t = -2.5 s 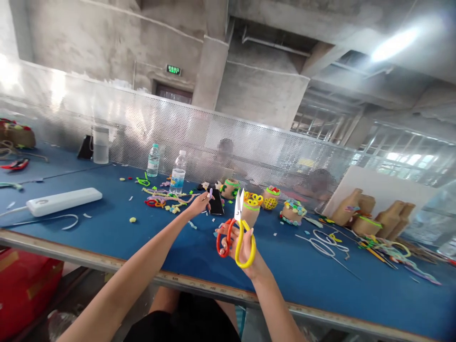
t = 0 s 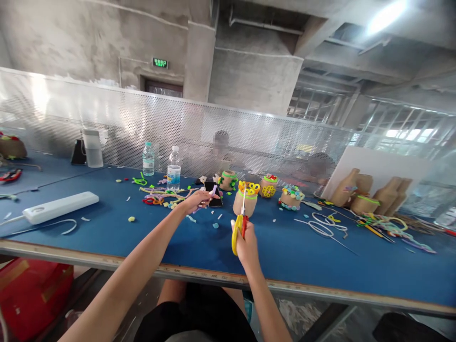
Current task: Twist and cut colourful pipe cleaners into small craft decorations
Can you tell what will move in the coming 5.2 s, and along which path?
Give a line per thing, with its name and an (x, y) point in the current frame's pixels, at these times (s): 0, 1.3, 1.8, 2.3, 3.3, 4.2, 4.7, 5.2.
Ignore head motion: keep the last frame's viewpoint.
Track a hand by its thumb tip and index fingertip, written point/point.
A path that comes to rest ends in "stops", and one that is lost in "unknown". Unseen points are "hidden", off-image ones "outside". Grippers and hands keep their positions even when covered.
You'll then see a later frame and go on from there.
red and yellow scissors: (240, 224) (259, 247) stops
bunch of purple pipe cleaners: (213, 194) (217, 203) (221, 194) (227, 192) (211, 195) (215, 200) stops
left hand: (214, 194)/(216, 199) (222, 208)/(223, 190) (219, 191)/(216, 195) (222, 191)/(220, 190) (212, 181)/(210, 185) (218, 187)/(216, 189) (217, 187)/(217, 188) unknown
right hand: (235, 223)/(238, 224) (228, 194)/(230, 198) (231, 192)/(233, 194) (238, 190)/(240, 193) (214, 200)/(214, 210) (213, 204)/(213, 211) (218, 209)/(213, 211) (216, 209)/(214, 212)

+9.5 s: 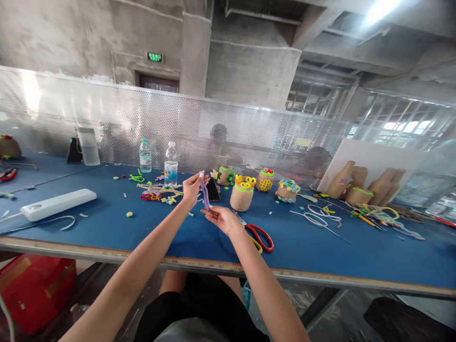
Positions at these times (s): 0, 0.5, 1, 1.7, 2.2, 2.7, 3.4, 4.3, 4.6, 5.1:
bunch of purple pipe cleaners: (205, 195) (204, 194) (204, 194) (202, 195) (220, 186) (219, 184) (230, 189) (230, 200) (226, 203) (227, 203)
left hand: (205, 173)/(204, 172) (204, 173)/(203, 172) (204, 174)/(204, 173) (204, 173)/(204, 173) (219, 193)/(222, 195) (221, 197)/(221, 198) (222, 206)/(222, 207) (222, 213)/(225, 213) stops
right hand: (210, 208)/(207, 206) (209, 204)/(205, 208) (201, 206)/(201, 210) (201, 209)/(200, 213) (212, 200)/(211, 203) unknown

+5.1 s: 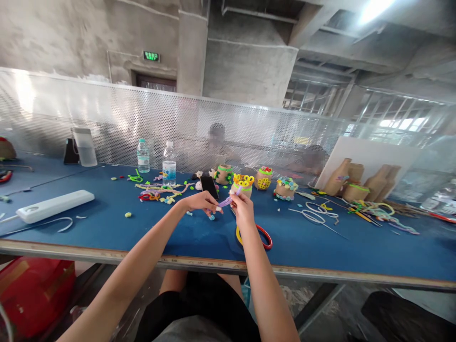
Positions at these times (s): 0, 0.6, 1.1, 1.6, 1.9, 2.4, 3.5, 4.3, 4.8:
red and yellow scissors: (256, 235) (256, 235) (256, 235) (256, 235) (256, 235) (256, 235) (256, 235) (256, 235) (247, 232)
bunch of purple pipe cleaners: (226, 201) (226, 202) (228, 201) (232, 202) (236, 203) (232, 200) (231, 194) (227, 193) (223, 192)
left hand: (220, 212)/(222, 212) (218, 212)/(221, 212) (218, 212)/(221, 213) (217, 213)/(234, 199) (217, 215)/(235, 211) (228, 213)/(226, 213) (236, 198)/(227, 208) (231, 195)/(227, 204) (224, 192)/(226, 197)
right hand: (229, 192)/(234, 199) (233, 193)/(237, 192) (238, 191)/(239, 192) (244, 190)/(245, 192) (245, 190)/(246, 192) (241, 189)/(241, 192) (231, 193)/(226, 191) (241, 197)/(239, 194) (251, 239)/(253, 235)

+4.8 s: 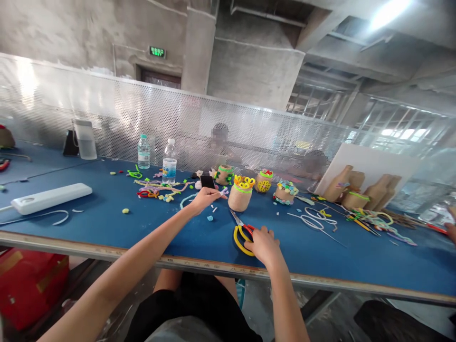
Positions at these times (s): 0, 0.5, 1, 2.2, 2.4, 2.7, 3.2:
red and yellow scissors: (247, 235) (246, 241) (244, 222) (224, 228) (225, 228) stops
bunch of purple pipe cleaners: (223, 193) (220, 190) (216, 183) (212, 178) (212, 177) (216, 183) (219, 191)
left hand: (224, 192)/(226, 198) (221, 190)/(224, 197) (217, 184)/(221, 189) (212, 179)/(216, 187) (211, 178)/(213, 188) (217, 183)/(216, 194) (221, 192)/(220, 201)
right hand: (249, 242)/(251, 238) (254, 251)/(251, 244) (231, 230)/(236, 227) (216, 229)/(220, 224) stops

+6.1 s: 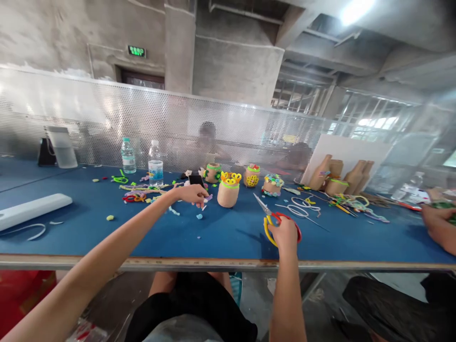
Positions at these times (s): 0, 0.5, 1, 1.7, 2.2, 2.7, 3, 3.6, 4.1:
red and yellow scissors: (275, 222) (263, 231) stops
bunch of purple pipe cleaners: (207, 199) (208, 208) (210, 216) (207, 212) (207, 218) (200, 229) (196, 231) stops
tangled pastel pipe cleaners: hidden hidden hidden (154, 191) (154, 191) (154, 191) (154, 191) (164, 187) (168, 187)
left hand: (215, 193)/(216, 190) (209, 211)/(209, 215) (205, 216)/(208, 223) (195, 205)/(197, 210) (197, 211)/(194, 212) (188, 228)/(187, 229) (185, 217)/(183, 222) (165, 187)/(168, 188) (174, 177)/(176, 181)
right hand: (270, 223)/(275, 220) (251, 214)/(250, 203) (217, 217)/(214, 220) (216, 213)/(216, 215) (216, 218)/(220, 220) (214, 226)/(214, 225) (213, 228)/(210, 227) (218, 219)/(218, 219) (175, 178)/(176, 179)

